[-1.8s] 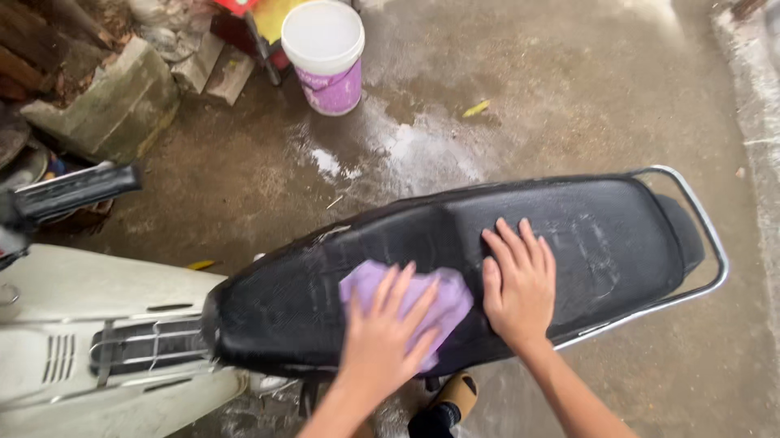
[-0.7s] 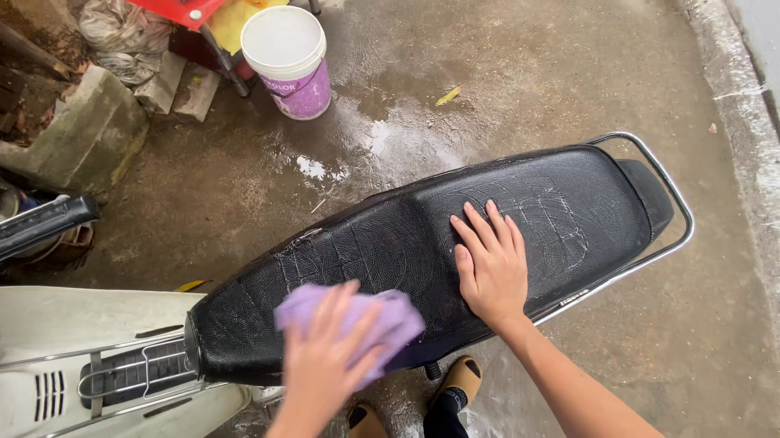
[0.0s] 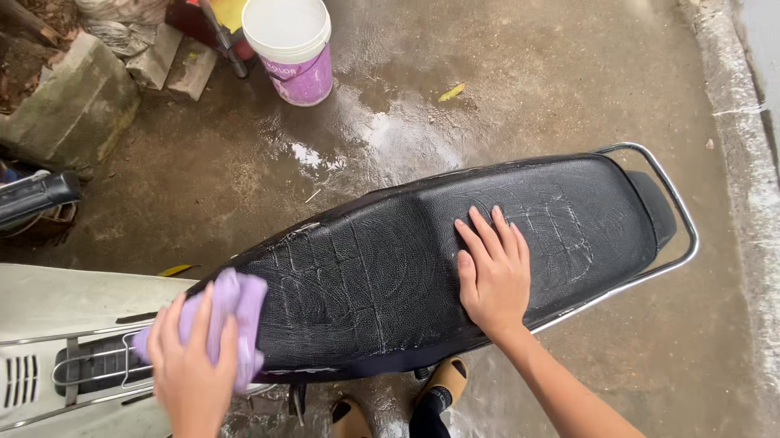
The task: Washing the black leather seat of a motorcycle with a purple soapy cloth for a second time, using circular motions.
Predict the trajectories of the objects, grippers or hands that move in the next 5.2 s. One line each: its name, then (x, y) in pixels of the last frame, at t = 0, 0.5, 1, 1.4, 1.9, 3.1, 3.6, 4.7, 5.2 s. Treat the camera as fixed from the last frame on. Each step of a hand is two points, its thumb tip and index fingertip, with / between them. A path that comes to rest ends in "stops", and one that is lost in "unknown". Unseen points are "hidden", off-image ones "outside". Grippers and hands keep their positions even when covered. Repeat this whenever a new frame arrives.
purple cloth: (213, 328) (299, 343) (380, 318) (354, 262) (338, 252) (377, 256) (386, 216) (399, 216) (400, 276)
left hand: (240, 323)/(224, 289) (339, 358)/(334, 313) (408, 328)/(408, 284) (388, 266)/(384, 233) (369, 246)/(366, 212) (402, 257)/(400, 219) (417, 225)/(412, 188) (433, 228)/(441, 191) (436, 294)/(454, 260)

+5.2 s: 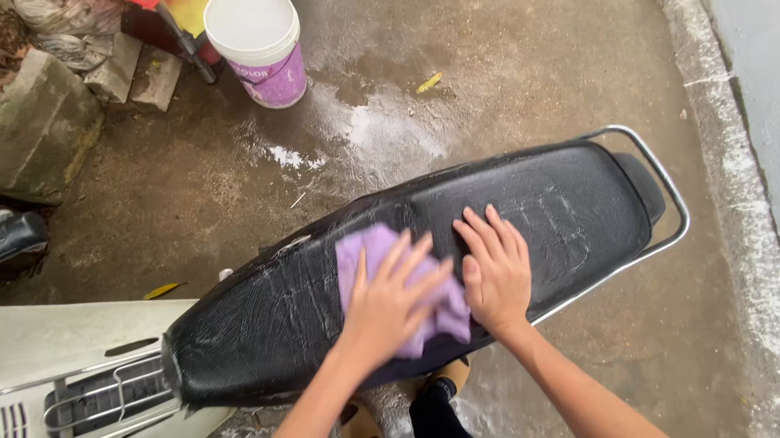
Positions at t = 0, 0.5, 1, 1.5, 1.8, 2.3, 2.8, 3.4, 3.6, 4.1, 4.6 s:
purple cloth: (400, 287) (401, 314) (394, 328) (389, 305) (351, 253) (321, 315) (284, 359) (234, 333) (219, 298) (211, 301) (206, 342)
left hand: (438, 301)/(453, 265) (445, 309)/(444, 269) (436, 325)/(437, 282) (428, 317)/(430, 270) (387, 266)/(379, 218) (347, 310)/(343, 273) (320, 352)/(305, 313) (259, 323)/(251, 298) (225, 283)/(223, 269) (209, 288)/(210, 280) (214, 332)/(198, 309)

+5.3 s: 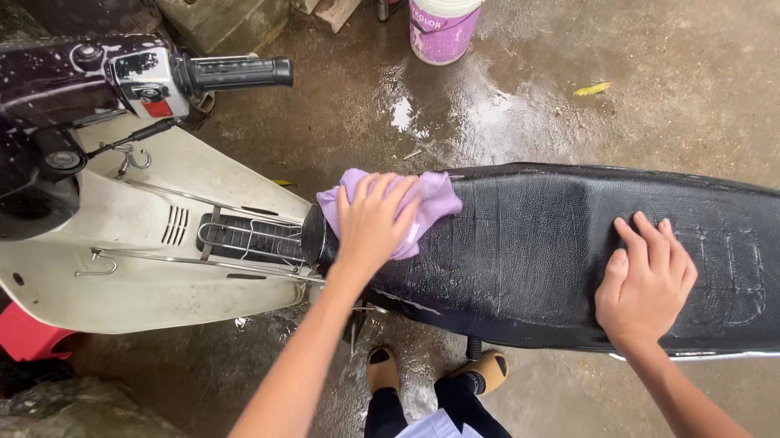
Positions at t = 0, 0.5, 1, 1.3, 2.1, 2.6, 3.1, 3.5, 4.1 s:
purple cloth: (390, 209) (413, 200) (437, 189) (459, 270) (517, 185) (535, 222) (549, 260) (560, 236) (602, 248)
left hand: (412, 209)/(414, 187) (444, 193)/(444, 169) (470, 196)/(471, 171) (494, 288)/(508, 249) (545, 191)/(549, 172) (576, 237)/(588, 204) (599, 299)/(621, 259) (466, 246)/(468, 199) (498, 251)/(492, 196)
right hand: (621, 253)/(618, 224) (624, 253)/(623, 223) (626, 253)/(622, 226) (627, 252)/(623, 225) (625, 255)/(622, 228) (629, 255)/(624, 229) (663, 260)/(682, 241) (492, 241)/(511, 197) (548, 257)/(566, 225)

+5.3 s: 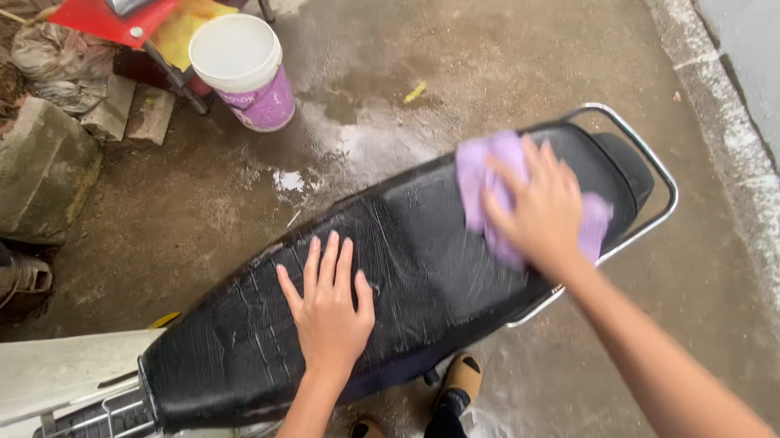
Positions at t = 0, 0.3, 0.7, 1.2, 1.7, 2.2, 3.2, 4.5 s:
purple cloth: (529, 204) (450, 213) (596, 166) (624, 183) (630, 191) (604, 170) (458, 277) (467, 293)
right hand: (483, 194)/(487, 161) (416, 228)/(410, 201) (537, 168)/(561, 137) (592, 191)/(593, 171) (612, 179)/(618, 157) (580, 169)/(576, 146) (421, 300)/(407, 268) (434, 318)/(447, 284)

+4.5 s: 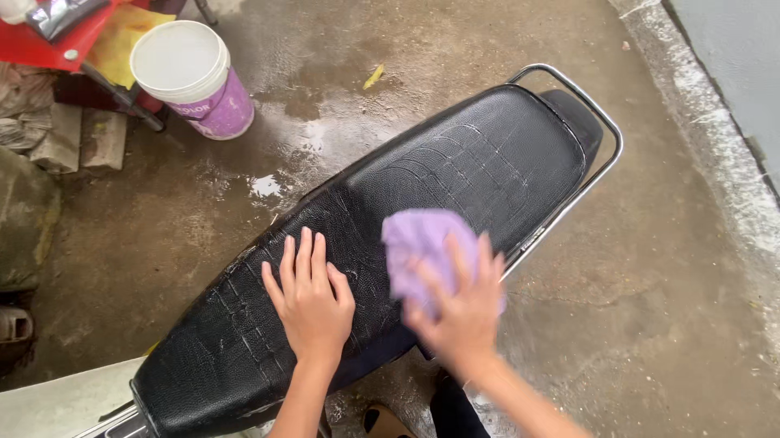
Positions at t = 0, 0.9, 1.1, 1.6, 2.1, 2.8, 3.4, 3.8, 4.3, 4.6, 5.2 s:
purple cloth: (439, 262) (429, 188) (473, 221) (430, 268) (403, 250) (388, 234) (396, 244) (403, 247) (375, 220) (392, 248) (382, 215)
left hand: (330, 269)/(322, 238) (327, 269)/(320, 239) (331, 267)/(318, 237) (327, 271)/(315, 239) (323, 270)/(314, 239) (326, 270)/(316, 237) (324, 269)/(313, 238) (318, 270)/(309, 240) (314, 267)/(293, 235) stops
right hand: (412, 290)/(418, 256) (396, 213)/(384, 183) (472, 261)/(455, 227) (416, 304)/(391, 266) (370, 270)/(354, 231) (339, 247)/(333, 203) (353, 255)/(353, 220) (369, 261)/(347, 227) (332, 195)/(321, 165) (336, 253)/(347, 212) (340, 210)/(338, 191)

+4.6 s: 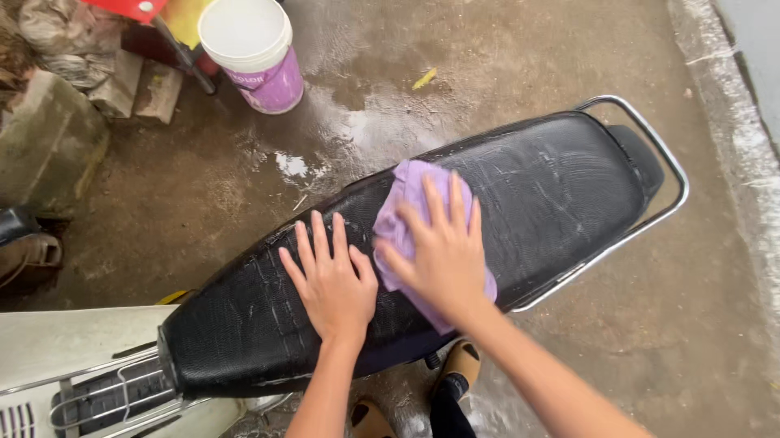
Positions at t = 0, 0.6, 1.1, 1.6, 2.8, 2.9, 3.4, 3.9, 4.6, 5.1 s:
purple cloth: (431, 243) (425, 209) (435, 212) (453, 270) (534, 235) (596, 183) (511, 267) (469, 316) (497, 306) (450, 329)
left hand: (350, 248)/(337, 214) (349, 245)/(337, 214) (350, 248)/(339, 216) (348, 247)/(337, 216) (348, 248)/(337, 216) (349, 247)/(337, 216) (350, 249)/(338, 217) (398, 265)/(404, 219) (399, 265)/(412, 224) (394, 260)/(410, 223)
right hand: (376, 238)/(394, 199) (385, 197)/(385, 178) (395, 236)/(395, 198) (415, 296)/(412, 254) (510, 257)/(508, 218) (566, 192)/(569, 163) (480, 268)/(497, 242) (466, 297)/(509, 282) (527, 289)/(551, 278) (465, 312)/(504, 305)

